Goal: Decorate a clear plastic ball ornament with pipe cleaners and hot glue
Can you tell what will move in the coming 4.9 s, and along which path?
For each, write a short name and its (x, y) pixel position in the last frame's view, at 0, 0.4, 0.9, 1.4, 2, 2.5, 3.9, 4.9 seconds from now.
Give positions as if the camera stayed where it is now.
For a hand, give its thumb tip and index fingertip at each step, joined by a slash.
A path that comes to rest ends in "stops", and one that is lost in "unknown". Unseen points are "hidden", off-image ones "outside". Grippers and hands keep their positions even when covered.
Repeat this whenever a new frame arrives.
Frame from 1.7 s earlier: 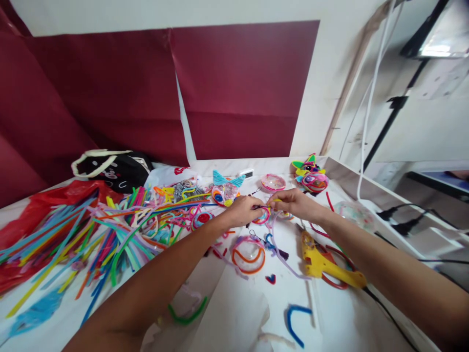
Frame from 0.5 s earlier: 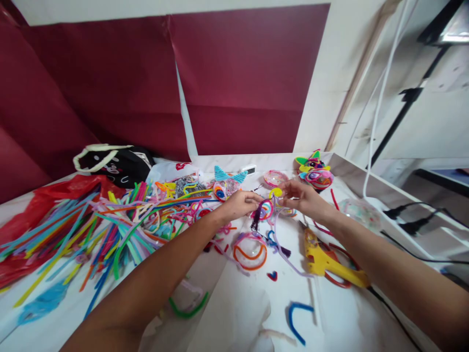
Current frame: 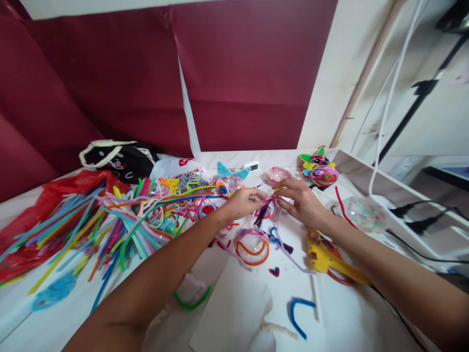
small yellow pipe cleaner coil: (281, 190) (272, 195) (280, 194) (288, 193) (287, 191) (276, 191) (281, 194) (294, 196)
ball ornament with pink and blue swirl and purple tassel: (266, 207) (256, 208) (265, 213) (268, 205) (268, 202) (274, 212) stops
left hand: (265, 205)/(269, 202) (251, 207)/(258, 202) (260, 211)/(267, 209) (263, 201)/(266, 207) (260, 201)/(263, 203) (269, 196)/(268, 203) (280, 197)/(278, 199) (274, 197)/(275, 200)
right hand: (275, 199)/(270, 199) (290, 211)/(281, 212) (272, 207)/(268, 208) (280, 193)/(278, 196) (279, 191)/(278, 196) (278, 192)/(278, 198) (277, 185)/(276, 185) (292, 197)/(293, 199)

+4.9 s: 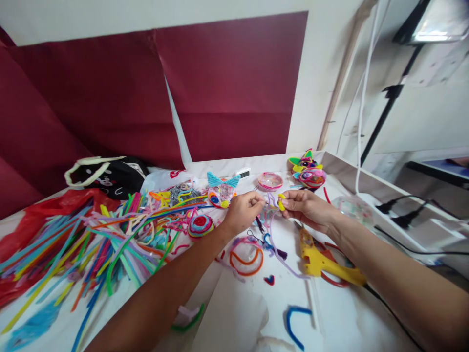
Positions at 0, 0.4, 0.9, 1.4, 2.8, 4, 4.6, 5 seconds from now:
small yellow pipe cleaner coil: (281, 202) (277, 199) (269, 206) (270, 203) (267, 192) (269, 211) (270, 207) (273, 212)
left hand: (263, 204)/(265, 207) (273, 205)/(271, 208) (266, 209)/(266, 209) (268, 201)/(271, 208) (265, 198)/(263, 198) (269, 215)/(270, 217) (269, 210)/(267, 209) (272, 215)/(273, 215)
right hand: (279, 204)/(281, 205) (276, 206)/(278, 204) (274, 209)/(273, 209) (275, 205)/(275, 207) (267, 198)/(266, 205) (267, 219)/(273, 224) (269, 212)/(275, 218) (271, 218)/(278, 223)

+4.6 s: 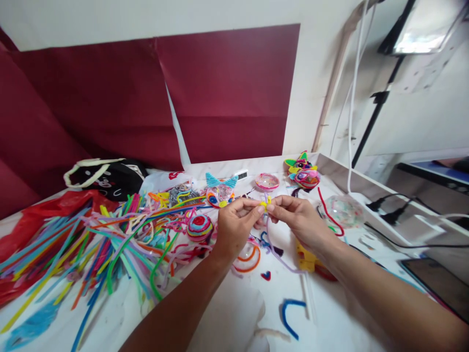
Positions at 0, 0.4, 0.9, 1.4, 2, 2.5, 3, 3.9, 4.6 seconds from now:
small yellow pipe cleaner coil: (266, 204) (268, 209) (269, 203) (268, 208) (270, 209) (268, 207) (272, 211) (271, 213) (274, 220)
left hand: (265, 207)/(263, 206) (267, 212)/(269, 212) (269, 208)/(263, 204) (267, 209)/(266, 210) (270, 212)/(269, 210) (268, 208)/(267, 210) (270, 213)/(270, 218) (271, 217)/(271, 221) (268, 225)/(272, 230)
right hand: (265, 209)/(270, 214) (266, 214)/(273, 219) (269, 207)/(273, 212) (269, 210)/(270, 217) (271, 211)/(272, 217) (270, 208)/(275, 217) (274, 218)/(275, 221) (273, 217)/(276, 221) (280, 229)/(279, 233)

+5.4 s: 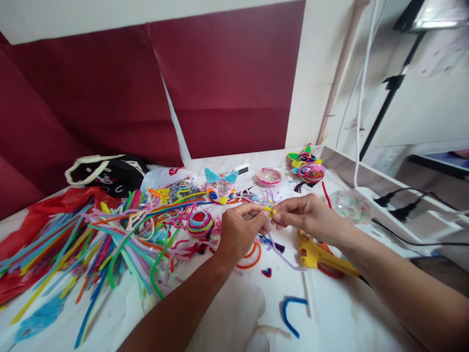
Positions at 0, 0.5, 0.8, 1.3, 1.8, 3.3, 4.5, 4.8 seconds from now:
small yellow pipe cleaner coil: (270, 211) (273, 212) (275, 217) (278, 222) (275, 216) (270, 209) (269, 212) (269, 213)
left hand: (270, 213)/(272, 212) (276, 219)/(275, 215) (276, 220)/(276, 221) (277, 227)/(278, 228) (277, 217)/(278, 214) (274, 212)/(270, 212) (275, 216)/(267, 214) (276, 216)/(268, 215)
right hand: (269, 222)/(270, 223) (274, 220)/(278, 223) (274, 226)/(281, 226) (279, 234)/(284, 233) (279, 222)/(279, 226) (277, 216)/(277, 224) (276, 217)/(273, 224) (278, 218)/(273, 223)

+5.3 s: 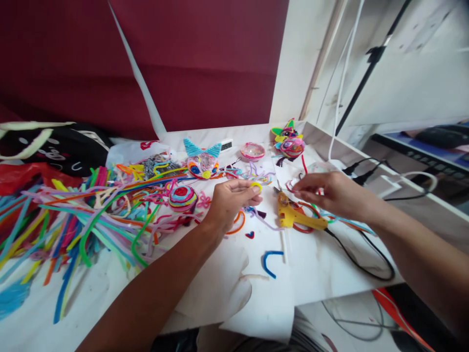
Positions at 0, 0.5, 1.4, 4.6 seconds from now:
yellow hot glue gun: (298, 217) (290, 213) (316, 205) hidden
right hand: (296, 195)/(292, 197) (299, 222)/(288, 210) (319, 226)/(304, 202) unknown

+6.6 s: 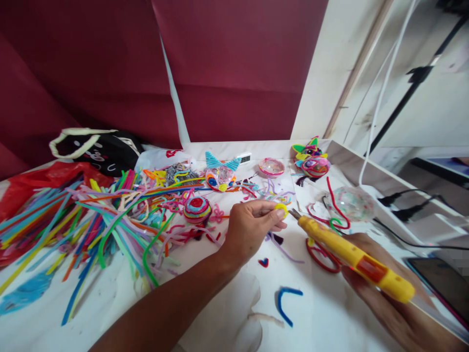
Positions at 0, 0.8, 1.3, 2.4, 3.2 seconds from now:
small yellow pipe cleaner coil: (281, 209) (283, 209) (290, 213) stops
yellow hot glue gun: (352, 256) (320, 248) (313, 267) stops
left hand: (287, 212)/(286, 209) (287, 212)/(284, 209) (294, 219)/(292, 212) stops
right hand: (353, 269)/(339, 250) (340, 264)/(322, 239) (330, 263)/(314, 248) (291, 225)/(294, 226) (291, 218)/(293, 224)

